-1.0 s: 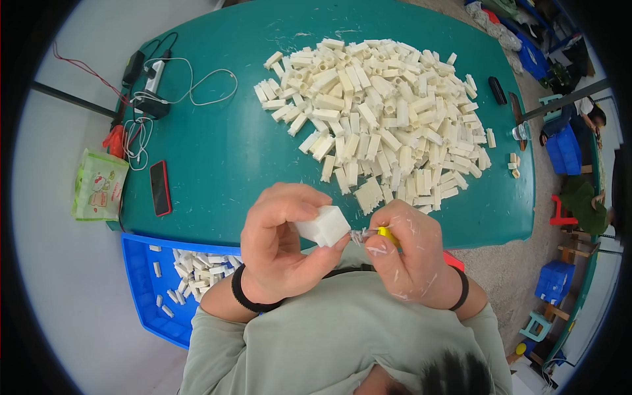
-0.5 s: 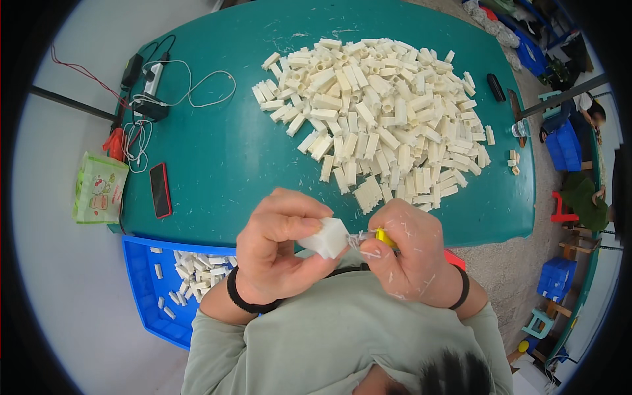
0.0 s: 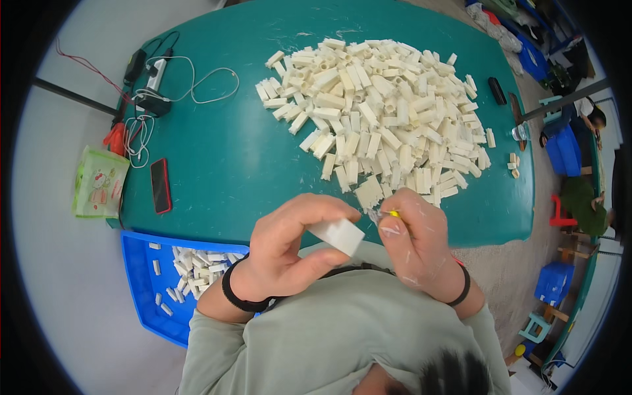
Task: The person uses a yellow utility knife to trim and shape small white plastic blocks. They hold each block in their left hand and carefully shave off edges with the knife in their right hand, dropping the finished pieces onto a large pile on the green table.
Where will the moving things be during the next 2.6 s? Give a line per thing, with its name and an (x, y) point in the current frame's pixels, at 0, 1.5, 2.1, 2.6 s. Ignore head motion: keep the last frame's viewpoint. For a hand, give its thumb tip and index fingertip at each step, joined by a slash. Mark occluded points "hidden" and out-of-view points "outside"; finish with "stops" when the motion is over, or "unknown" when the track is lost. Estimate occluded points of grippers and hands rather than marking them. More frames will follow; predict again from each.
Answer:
white plastic block: (338, 234) (334, 232) (320, 217) (322, 231)
yellow utility knife: (391, 214) (382, 226) (379, 225) (375, 239)
left hand: (351, 259)/(348, 217) (342, 242)/(328, 219) (331, 251)/(323, 194) (341, 254)/(322, 215)
right hand: (372, 224)/(383, 221) (343, 252)/(362, 229) (359, 241)/(370, 230) (348, 251)/(371, 236)

